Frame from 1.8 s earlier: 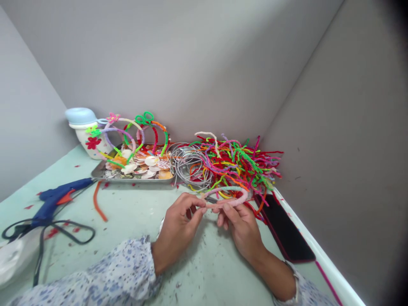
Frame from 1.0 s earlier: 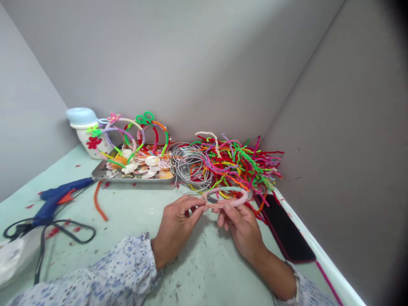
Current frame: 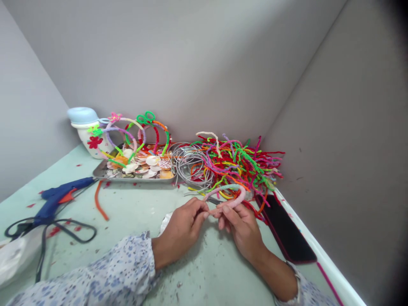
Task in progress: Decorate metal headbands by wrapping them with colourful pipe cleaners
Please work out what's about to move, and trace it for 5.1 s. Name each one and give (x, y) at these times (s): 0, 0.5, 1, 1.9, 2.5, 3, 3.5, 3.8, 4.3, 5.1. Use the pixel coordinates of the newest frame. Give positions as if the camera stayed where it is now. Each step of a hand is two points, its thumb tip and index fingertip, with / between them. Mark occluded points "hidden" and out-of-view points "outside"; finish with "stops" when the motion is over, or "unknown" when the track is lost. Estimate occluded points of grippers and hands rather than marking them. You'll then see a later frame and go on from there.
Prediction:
left hand: (206, 212)/(210, 217) (207, 213)/(211, 219) (209, 212)/(212, 221) (212, 219)/(210, 221) (210, 214)/(210, 219) (210, 211)/(212, 217) (208, 208)/(211, 217) (208, 210)/(208, 217) (204, 208)/(206, 208) (209, 209)/(210, 211)

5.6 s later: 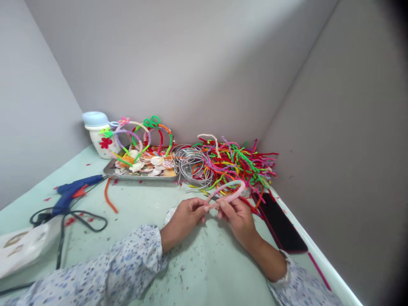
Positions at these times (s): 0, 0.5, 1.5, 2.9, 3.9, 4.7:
pastel pink and mint wrapped headband: (238, 183) (231, 175) (215, 161) (221, 164) (219, 165) (216, 162)
left hand: (212, 206)/(212, 211) (212, 211)/(210, 221) (203, 204)/(205, 208) (211, 205)/(213, 212) (212, 204)/(212, 212) (212, 208)/(211, 214)
right hand: (223, 202)/(217, 205) (215, 213)/(211, 206) (234, 200)/(231, 204) (214, 210)/(215, 215) (217, 207)/(216, 216) (218, 207)/(218, 219)

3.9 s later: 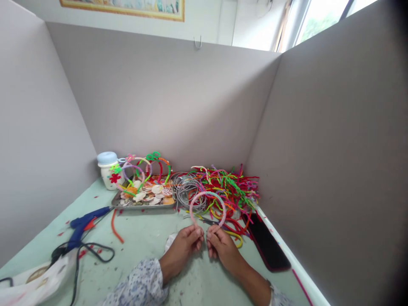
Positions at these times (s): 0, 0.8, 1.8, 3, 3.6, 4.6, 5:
pastel pink and mint wrapped headband: (208, 194) (206, 191) (206, 192) (205, 193) (204, 192) (194, 199) (195, 201)
left hand: (203, 229)/(204, 235) (204, 232)/(203, 237) (200, 227)/(202, 235) (205, 232)/(203, 236) (198, 226)/(198, 230) (183, 212)/(186, 215) (182, 212)/(186, 219)
right hand: (208, 231)/(208, 238) (208, 231)/(210, 241) (206, 229)/(207, 237) (207, 228)/(208, 236) (208, 226)/(208, 234) (206, 233)/(208, 241) (216, 222)/(214, 228)

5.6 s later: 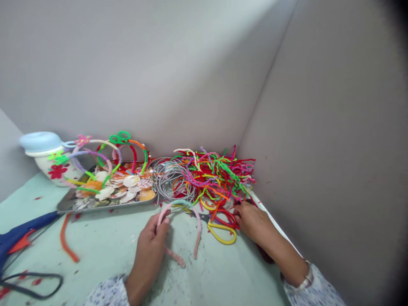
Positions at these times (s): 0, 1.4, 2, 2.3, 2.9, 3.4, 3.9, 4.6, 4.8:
pastel pink and mint wrapped headband: (181, 202) (187, 210) (187, 212) (189, 214) (189, 216) (185, 217) stops
short purple pipe cleaner: hidden hidden hidden hidden hidden (219, 214) (193, 227) (184, 228) (185, 227)
left hand: (171, 218)/(171, 210) (170, 223)/(174, 217) (168, 223)/(175, 219) (169, 225)/(176, 220) (170, 222)/(174, 220) (179, 236)/(184, 228) (191, 251)/(193, 257) (182, 233)/(190, 229) (181, 232)/(190, 228)
right hand: (237, 215)/(237, 219) (240, 201)/(237, 203) (225, 220)/(222, 225) (217, 221)/(213, 221) (219, 219)/(216, 221) (223, 203)/(220, 208) (200, 210)/(199, 211) (193, 230)/(186, 221) (193, 230)/(188, 225)

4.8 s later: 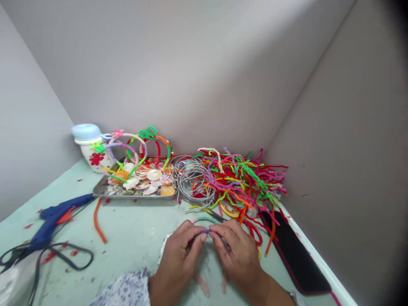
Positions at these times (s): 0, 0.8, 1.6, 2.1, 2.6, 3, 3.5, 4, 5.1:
short purple pipe cleaner: (207, 230) (212, 233) (209, 232) (205, 224) (209, 227) (215, 240) (215, 237) (215, 243) (213, 245)
left hand: (204, 235)/(212, 232) (208, 239)/(214, 240) (208, 234)/(216, 239) (208, 230)/(212, 237) (212, 233)/(213, 242) (219, 248)/(218, 255) (216, 240)/(213, 248) (209, 251)/(210, 259) (209, 253)/(213, 261)
right hand: (216, 235)/(211, 229) (220, 232)/(216, 235) (218, 233)/(214, 232) (208, 241)/(203, 243) (213, 239)/(209, 244) (221, 238)/(212, 233) (219, 237)/(217, 237) (216, 241)/(216, 249) (215, 242)/(214, 250)

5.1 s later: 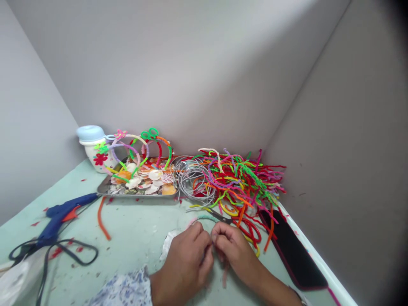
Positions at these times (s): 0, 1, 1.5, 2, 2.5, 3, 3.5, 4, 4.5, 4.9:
short purple pipe cleaner: (213, 241) (205, 226) (209, 227) (208, 227) (207, 226) (209, 225) (209, 228) (214, 236) (207, 224) (209, 228)
left hand: (209, 248)/(212, 255) (205, 220)/(204, 230) (210, 230)/(210, 232) (211, 230)/(208, 232) (212, 230)/(207, 232) (209, 225)/(208, 234) (210, 227)/(210, 237) (210, 239)/(213, 244) (207, 222)/(204, 230) (211, 229)/(207, 236)
right hand: (215, 238)/(214, 246) (211, 236)/(212, 241) (214, 225)/(213, 231) (212, 225)/(211, 228) (213, 226)/(211, 228) (219, 233)/(211, 226) (217, 237)/(211, 230) (215, 238)/(214, 248) (217, 238)/(211, 227) (216, 236)/(213, 238)

